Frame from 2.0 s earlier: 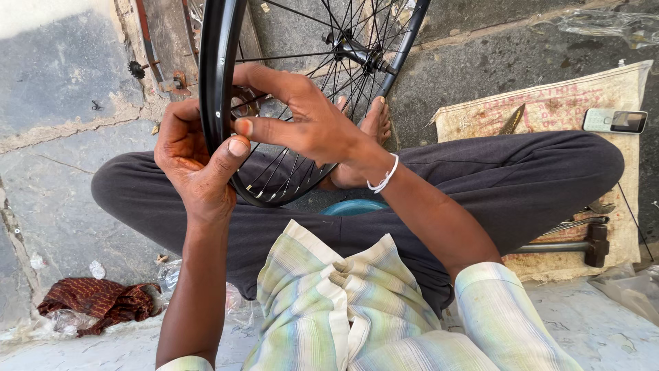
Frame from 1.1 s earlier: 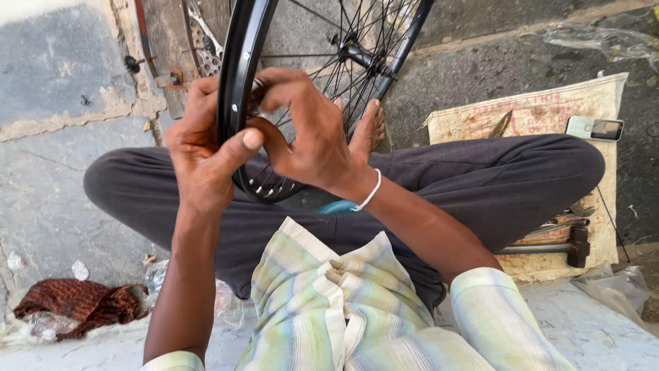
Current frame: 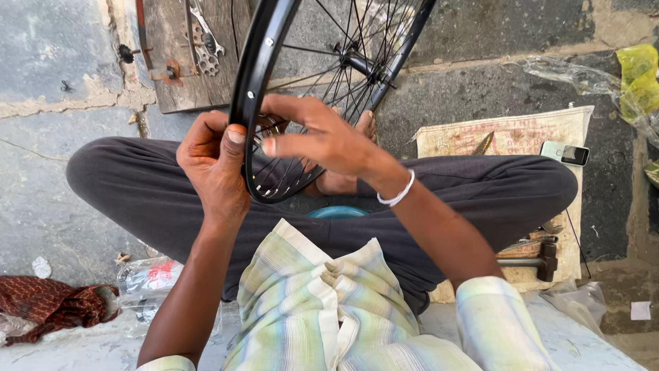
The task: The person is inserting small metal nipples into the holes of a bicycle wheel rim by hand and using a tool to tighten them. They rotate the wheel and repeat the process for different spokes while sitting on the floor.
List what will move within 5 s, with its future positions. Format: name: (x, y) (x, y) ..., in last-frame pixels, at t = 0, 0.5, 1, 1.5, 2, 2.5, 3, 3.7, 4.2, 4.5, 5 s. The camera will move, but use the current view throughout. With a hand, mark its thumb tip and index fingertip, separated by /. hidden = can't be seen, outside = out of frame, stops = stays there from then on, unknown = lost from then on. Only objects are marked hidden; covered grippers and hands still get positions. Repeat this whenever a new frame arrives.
black spoked bicycle wheel: (357, 63) (363, 57) (367, 58) (362, 58) (367, 63) (367, 53) (370, 60) (367, 68) (364, 65) (351, 65) (338, 56)
round silver spoke wrench: (269, 126) (275, 129) (271, 125) (269, 121) (287, 132) (273, 76) (260, 102) (265, 99) (261, 103) (281, 87) (262, 112)
left hand: (236, 129)/(242, 134) (247, 133)/(259, 129) (245, 127)/(257, 111) (243, 126)/(234, 118) (254, 150)/(255, 126) (223, 92)/(232, 78) (226, 97)/(230, 92) (239, 100)/(248, 102) (229, 92)/(235, 98) (237, 120)/(247, 95) (235, 116)/(243, 112)
right hand: (268, 154)/(243, 127) (271, 146)/(271, 122) (270, 140)/(275, 119) (268, 144)/(243, 116) (278, 125)/(281, 106) (268, 101)/(279, 70) (248, 103)/(258, 83) (260, 116)/(257, 91) (250, 101)/(257, 82) (285, 100)/(289, 84) (271, 141)/(252, 107)

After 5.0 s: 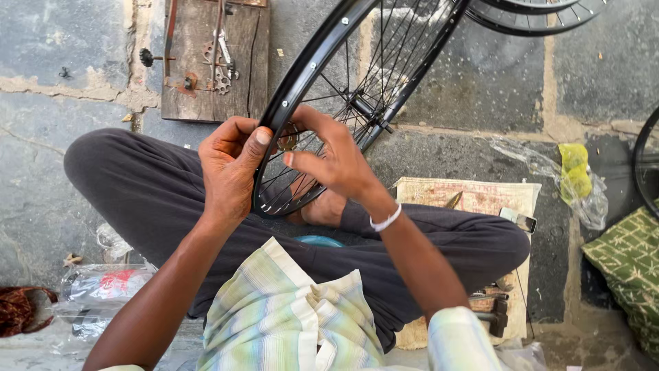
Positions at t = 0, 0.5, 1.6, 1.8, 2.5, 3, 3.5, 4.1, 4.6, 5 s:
black spoked bicycle wheel: (362, 107) (366, 105) (365, 106) (358, 101) (379, 106) (379, 116) (393, 121) (399, 120) (396, 119) (394, 120)
round silver spoke wrench: (287, 137) (286, 139) (302, 132) (300, 124) (292, 143) (325, 130) (314, 139) (296, 151) (308, 142) (287, 137)
left hand: (265, 136)/(268, 134) (263, 136)/(268, 129) (273, 122)/(273, 114) (268, 126)/(268, 114) (282, 138)/(281, 142) (278, 149)/(289, 131) (265, 141)/(266, 131) (271, 139)/(273, 144) (272, 134)/(275, 143) (275, 144)/(277, 144)
right hand: (289, 164)/(278, 131) (287, 139)/(285, 125) (299, 134)/(307, 114) (306, 133)/(310, 117) (296, 139)/(290, 114) (325, 141)/(325, 122) (307, 158)/(317, 134) (296, 152)/(309, 136) (298, 150)/(306, 141) (283, 162)/(293, 132)

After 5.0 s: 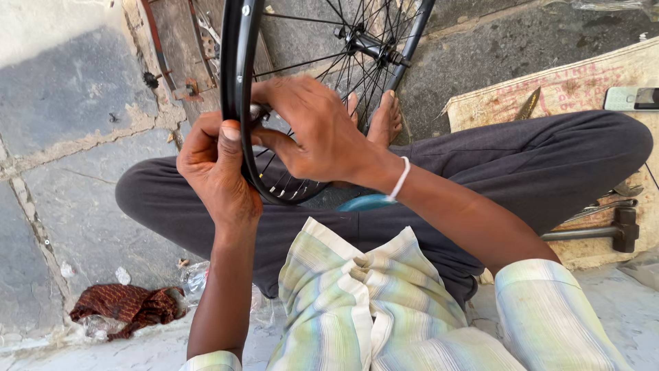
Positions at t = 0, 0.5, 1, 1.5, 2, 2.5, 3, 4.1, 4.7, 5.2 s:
black spoked bicycle wheel: (367, 44) (362, 49) (353, 52) (353, 45) (350, 45) (352, 49) (346, 49) (330, 68) (323, 56) (329, 63)
round silver spoke wrench: (257, 113) (252, 103) (254, 109) (276, 122) (261, 142) (283, 136) (269, 143) hidden (244, 92) (244, 107)
left hand: (236, 129)/(246, 127) (222, 120)/(238, 111) (213, 134)/(216, 127) (233, 151)/(231, 122) (227, 153)/(238, 153) (257, 140)/(262, 134) (247, 136)/(251, 132) (265, 164)/(263, 130) (197, 109)/(201, 83) (207, 116)/(214, 118)
right hand: (266, 142)/(261, 106) (259, 136)/(263, 108) (242, 127)/(244, 103) (276, 132)/(283, 102) (267, 168)/(244, 123) (287, 141)/(278, 127) (267, 140)/(264, 132) (301, 126)/(308, 116) (254, 119)/(259, 91) (243, 127)/(218, 102)

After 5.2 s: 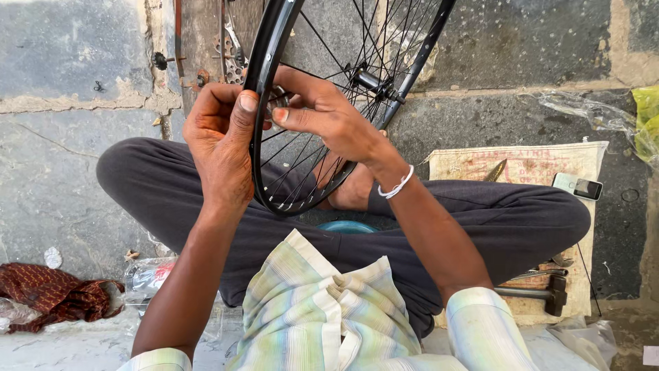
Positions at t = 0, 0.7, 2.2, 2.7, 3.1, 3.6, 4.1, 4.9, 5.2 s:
black spoked bicycle wheel: (369, 81) (368, 87) (376, 76) (381, 77) (378, 79) (389, 76) (390, 83) (395, 91) (395, 91)
round silver spoke wrench: (278, 101) (279, 111) (299, 124) (293, 134) (305, 129) (336, 103) (322, 100) (301, 113) (296, 115)
left hand: (249, 100)/(250, 103) (258, 99)/(266, 97) (267, 131)/(271, 122) (270, 131)/(279, 125) (278, 133)/(274, 146) (286, 151)/(291, 124) (297, 150)/(265, 94) (295, 147)/(286, 106) (296, 147)/(277, 112)
right hand: (274, 119)/(254, 90) (287, 124)/(291, 105) (302, 145)/(306, 106) (290, 139)/(295, 120) (301, 155)/(281, 116) (339, 116)/(348, 91) (309, 123)/(324, 97) (293, 136)/(300, 109) (295, 124)/(305, 103)

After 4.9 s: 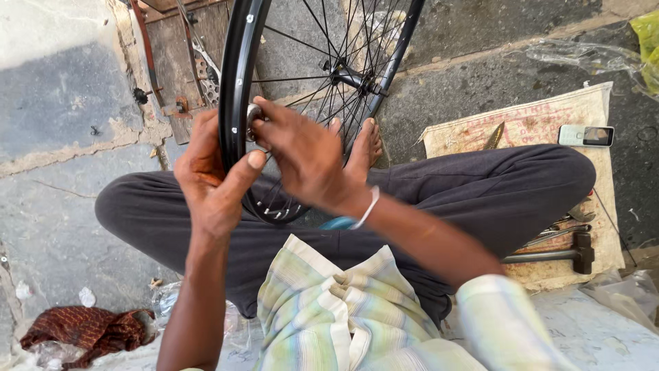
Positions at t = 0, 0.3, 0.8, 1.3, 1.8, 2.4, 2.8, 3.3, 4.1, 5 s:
black spoked bicycle wheel: (349, 77) (349, 77) (347, 80) (339, 78) (338, 84) (327, 75) (333, 74) (336, 70) (342, 70) (337, 85)
round silver spoke wrench: (255, 120) (257, 122) (247, 120) (247, 125) (262, 114) (282, 100) (247, 123) (247, 128) (256, 125) (271, 96)
left hand: (259, 155)/(244, 116) (261, 154)/(237, 123) (250, 154)/(235, 135) (252, 151)/(240, 118) (259, 156)/(236, 137) (258, 169)/(228, 124) (251, 157)/(230, 133) (252, 152)/(229, 127) (258, 139)/(243, 129) (262, 164)/(221, 108)
right hand: (254, 144)/(252, 116) (259, 131)/(263, 108) (247, 145)/(240, 95) (249, 140)/(245, 109) (253, 137)/(243, 111) (280, 122)/(289, 102) (260, 155)/(246, 110) (237, 132)/(249, 116) (256, 141)/(263, 119) (283, 109)/(282, 93)

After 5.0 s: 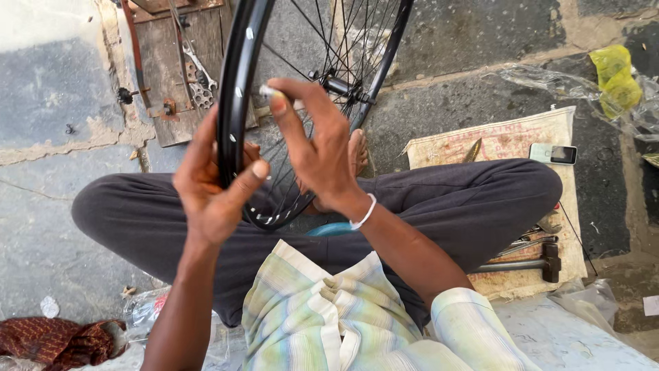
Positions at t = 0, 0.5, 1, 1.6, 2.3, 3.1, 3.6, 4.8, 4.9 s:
black spoked bicycle wheel: (338, 87) (346, 77) (348, 81) (334, 75) (332, 78) (308, 86) (314, 67) (337, 86) (339, 86)
round silver spoke wrench: (272, 94) (246, 105) (256, 120) (274, 128) (250, 144) (268, 150) (301, 74) (253, 121) (261, 124)
left hand: (260, 162)/(220, 104) (246, 141)/(218, 104) (255, 148)/(224, 104) (230, 140)/(234, 122) (222, 142)/(232, 137) (229, 143)/(235, 136) (276, 162)/(251, 111) (262, 150)/(245, 129) (261, 153)/(235, 121)
right hand: (283, 107)/(282, 91) (252, 139)/(242, 87) (246, 118)/(255, 100) (276, 140)/(284, 113) (246, 134)/(244, 128) (268, 141)/(262, 128) (312, 102)/(316, 87) (263, 140)/(257, 105) (260, 136)/(265, 110)

